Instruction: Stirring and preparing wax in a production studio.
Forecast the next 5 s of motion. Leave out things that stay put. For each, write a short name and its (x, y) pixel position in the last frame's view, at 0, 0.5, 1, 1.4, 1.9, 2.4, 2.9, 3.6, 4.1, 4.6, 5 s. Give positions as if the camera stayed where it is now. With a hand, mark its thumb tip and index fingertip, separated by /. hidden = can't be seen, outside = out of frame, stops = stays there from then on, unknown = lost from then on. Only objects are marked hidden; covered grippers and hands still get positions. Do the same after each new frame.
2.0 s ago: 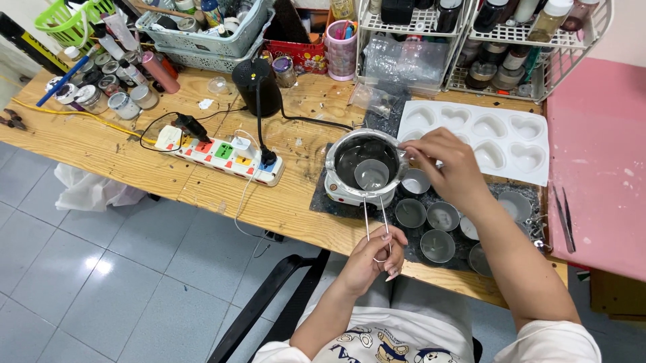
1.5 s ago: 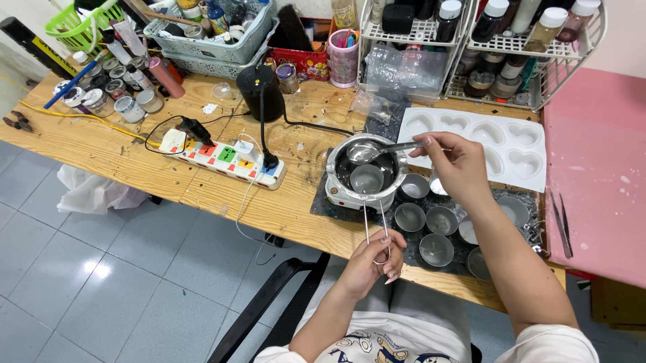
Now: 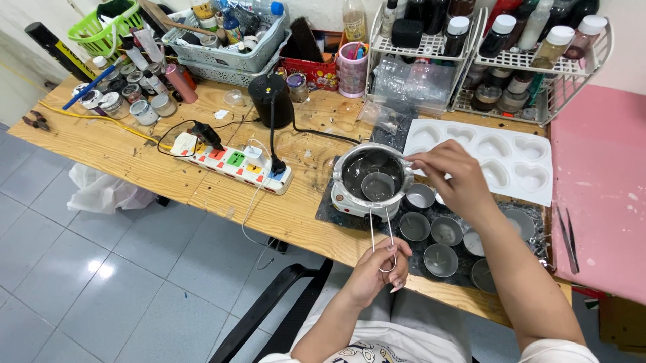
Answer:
metal spoon: (394, 160) (388, 161) (392, 177) (378, 173) (380, 182) (394, 170) (387, 171) (387, 171) (399, 166) (386, 171) (393, 170)
small metal cup: (378, 187) (378, 187) (381, 183) (368, 176) (367, 186) (384, 176) (377, 175) (377, 175) (382, 174) (370, 177) (383, 175)
left hand: (392, 244)/(404, 254) (391, 246)/(403, 255) (392, 245)/(404, 255) (392, 246)/(404, 256) (391, 246)/(404, 256) (391, 246)/(404, 256) (390, 245)/(403, 256) (379, 229)/(399, 228) (395, 227)/(406, 228) stops
right hand: (420, 164)/(411, 154) (432, 150)/(421, 150) (417, 188)/(407, 176) (400, 195)/(389, 183) (406, 198)/(396, 187) (412, 189)/(405, 179) (405, 188)/(400, 177) (409, 194)/(398, 182) (420, 187)/(412, 174) (403, 189)/(393, 173) (410, 192)/(401, 182)

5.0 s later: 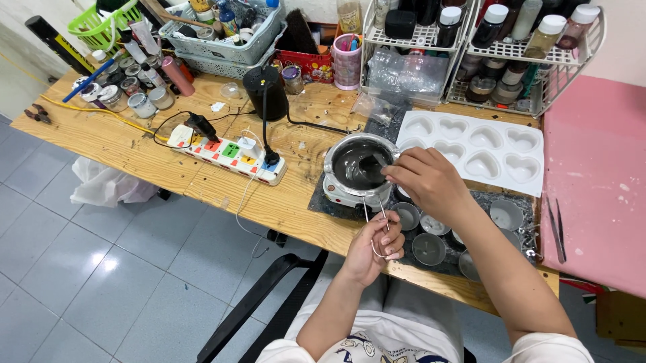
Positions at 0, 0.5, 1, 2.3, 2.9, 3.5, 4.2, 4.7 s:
small metal cup: (370, 166) (365, 173) (361, 163) (363, 163) (360, 169) (364, 170) (372, 172) (358, 181)
right hand: (395, 182)/(386, 172) (396, 180)/(389, 172) (395, 176)/(386, 164) (396, 178)/(386, 166) (395, 180)/(385, 170) (394, 178)/(384, 168) (403, 156)/(398, 155) (416, 149)/(409, 150)

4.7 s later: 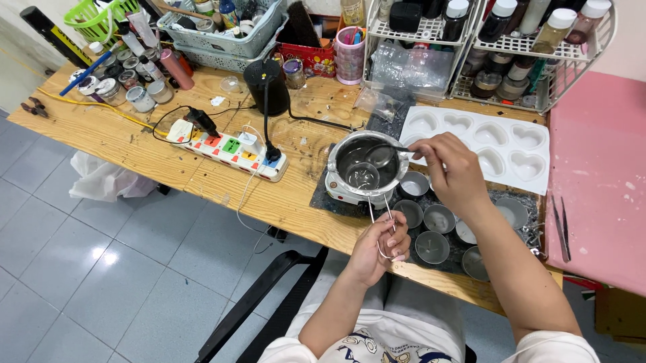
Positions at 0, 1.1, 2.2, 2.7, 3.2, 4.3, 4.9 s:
metal spoon: (394, 151) (390, 158) (383, 163) (386, 160) (382, 176) (385, 168) (376, 169)
small metal cup: (362, 177) (365, 171) (371, 171) (374, 168) (374, 179) (376, 173) (368, 175)
right hand: (424, 145)/(416, 147) (411, 156)/(405, 155) (400, 179)/(392, 171) (406, 172)/(401, 165) (397, 184)/(394, 176) (394, 181)/(394, 176) (385, 184)/(383, 178)

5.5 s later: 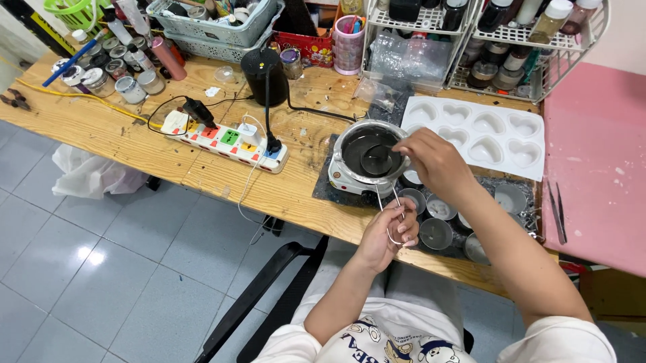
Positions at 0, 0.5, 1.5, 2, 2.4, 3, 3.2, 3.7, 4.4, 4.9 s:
metal spoon: (388, 151) (401, 157) (389, 151) (389, 156) (376, 156) (397, 162) (401, 159) (382, 155) (399, 156) (403, 149)
right hand: (402, 155)/(398, 151) (421, 189)/(419, 182) (397, 157)/(400, 155) (400, 174)/(397, 167) (380, 162)/(386, 159) (406, 183)/(407, 179) (412, 183)/(413, 178) (386, 172)/(389, 167) (408, 174)/(408, 169) (427, 130)/(421, 140)

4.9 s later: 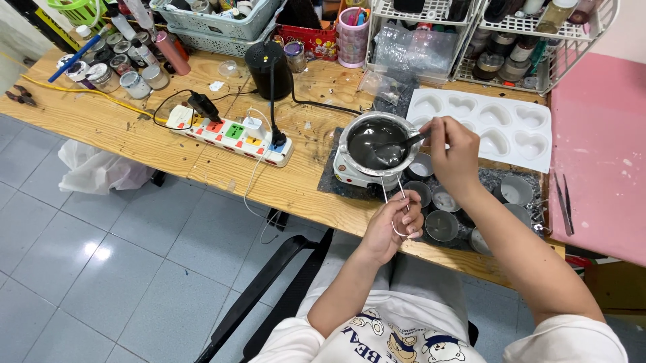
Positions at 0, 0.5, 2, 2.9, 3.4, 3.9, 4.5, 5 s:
metal spoon: (407, 142) (402, 139) (391, 133) (403, 141) (402, 138) (416, 131) (434, 133) (434, 133)
right hand: (431, 122)/(425, 132) (435, 121)/(424, 130) (412, 134)/(411, 131) (417, 145)/(418, 145) (422, 131)/(416, 132) (457, 125)/(444, 128) (449, 141)/(451, 124) (572, 208)/(597, 216)

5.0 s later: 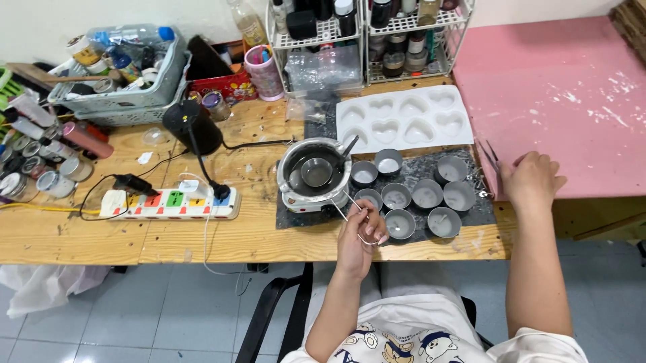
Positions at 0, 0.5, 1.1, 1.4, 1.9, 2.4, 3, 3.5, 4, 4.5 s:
small metal cup: (316, 171) (316, 171) (316, 171) (316, 171) (315, 179) (337, 172) (348, 169) stops
black tweezers: (492, 163) (459, 175) (377, 167) (336, 163) (332, 171) (373, 173) (384, 173) stops
right hand: (501, 166)/(523, 166) (460, 163)/(454, 158) (342, 171)/(356, 164) (340, 169)/(350, 163) (347, 175)/(358, 171) (372, 176)/(379, 175) (381, 175)/(387, 175) stops

